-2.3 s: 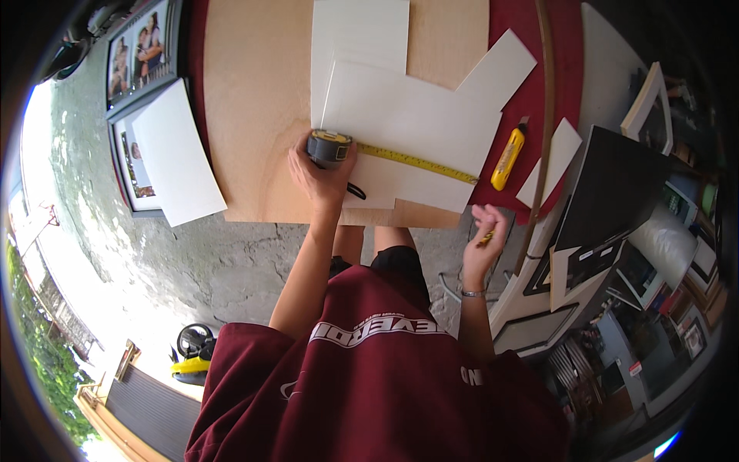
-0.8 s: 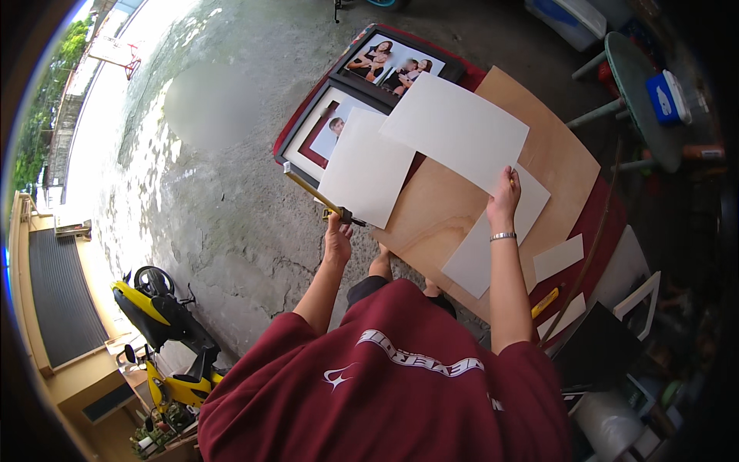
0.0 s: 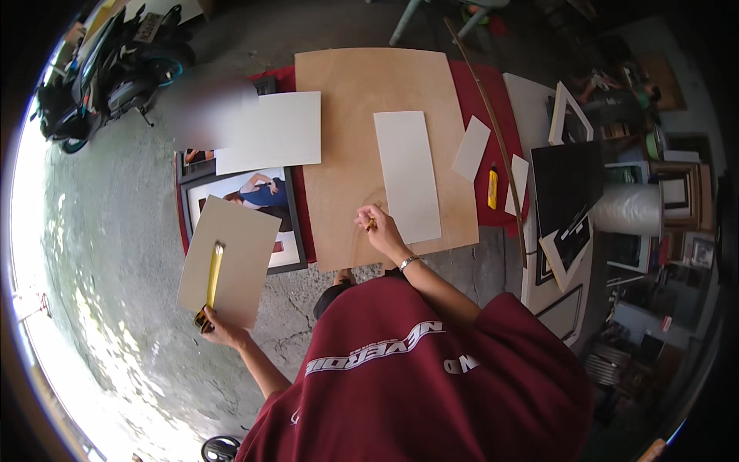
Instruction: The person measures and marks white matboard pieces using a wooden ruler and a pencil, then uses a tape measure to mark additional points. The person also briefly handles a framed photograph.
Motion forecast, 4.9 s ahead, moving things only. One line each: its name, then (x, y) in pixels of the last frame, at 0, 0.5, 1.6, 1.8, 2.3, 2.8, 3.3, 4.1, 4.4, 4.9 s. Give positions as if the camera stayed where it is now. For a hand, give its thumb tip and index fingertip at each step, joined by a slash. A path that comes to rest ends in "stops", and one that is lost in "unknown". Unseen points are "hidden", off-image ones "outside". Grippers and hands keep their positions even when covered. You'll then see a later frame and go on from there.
black and yellow tape measure: (204, 320) (267, 258) (394, 175) (391, 169) (396, 170) (399, 170) stops
yellow pencil: (369, 224) (466, 158) (513, 212) (505, 207) (470, 174) (465, 175) stops
large white matboard sheet: (230, 262) (346, 222) (433, 191) stops
small white matboard offcut: (470, 148) (468, 144) (488, 126) stops
left hand: (208, 304)/(206, 310) (282, 255)/(269, 245) (407, 174)/(384, 168) (406, 168)/(381, 164) (410, 168)/(383, 161) (411, 169)/(387, 161) stops
right hand: (364, 215)/(364, 212) (468, 155)/(480, 161) (518, 208)/(507, 197) (500, 197)/(496, 191) (460, 168)/(459, 165) (455, 169)/(452, 171) stops

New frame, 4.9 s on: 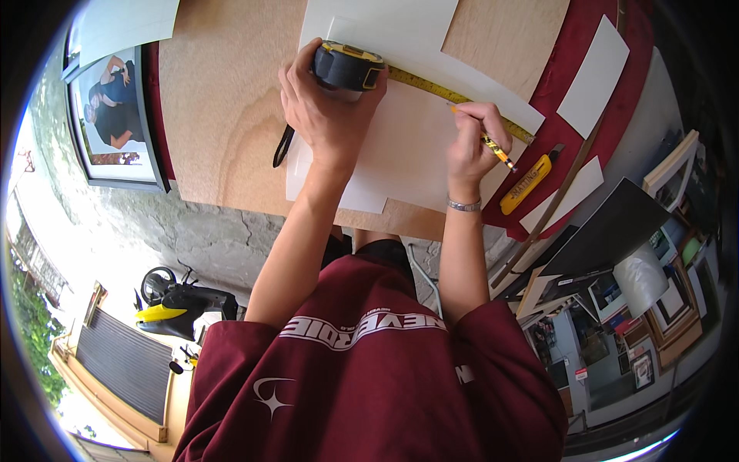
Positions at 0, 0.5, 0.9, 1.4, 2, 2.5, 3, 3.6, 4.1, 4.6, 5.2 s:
black and yellow tape measure: (348, 67) (350, 66) (351, 66) (351, 66) (345, 68) (323, 134) stops
yellow pencil: (484, 137) (476, 134) (477, 134) (477, 133) (479, 209) (452, 208) (448, 197) stops
left hand: (383, 70)/(320, 41) (384, 70)/(321, 41) (384, 70)/(322, 40) (386, 70)/(320, 41) (382, 77)/(319, 47) (357, 132)/(298, 111) stops
right hand: (469, 112)/(460, 112) (465, 109)/(454, 108) (464, 106)/(453, 107) (466, 109)/(457, 110) (471, 187)/(479, 177) (439, 185)/(448, 176) (437, 172)/(431, 168) stops

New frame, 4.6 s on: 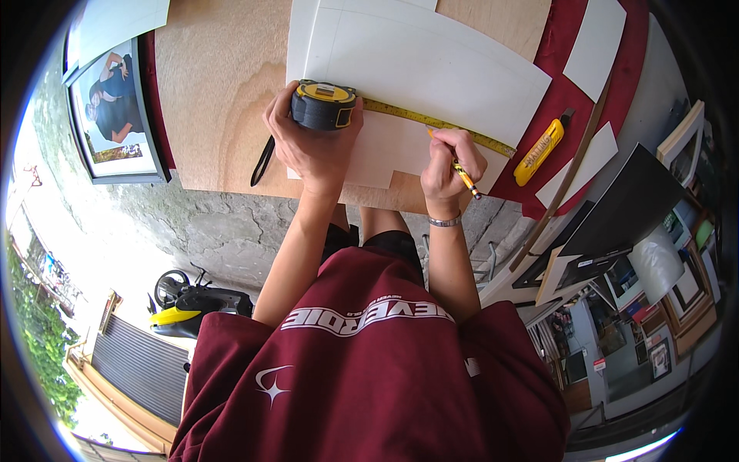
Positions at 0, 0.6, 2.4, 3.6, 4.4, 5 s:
black and yellow tape measure: (322, 105) (324, 104) (330, 103) (137, 141) (459, 135) (541, 54)
yellow pencil: (455, 164) (455, 165) (448, 161) (574, 212) (494, 226) (588, 69)
left hand: (358, 100)/(295, 84) (358, 100)/(295, 84) (360, 101)/(296, 83) (139, 134)/(120, 147) (461, 137)/(471, 117) (383, 111)/(390, 39)
right hand: (445, 139)/(435, 134) (442, 138)/(436, 136) (437, 134)/(427, 130) (588, 203)/(585, 192) (465, 196)/(523, 160) (568, 55)/(588, 53)

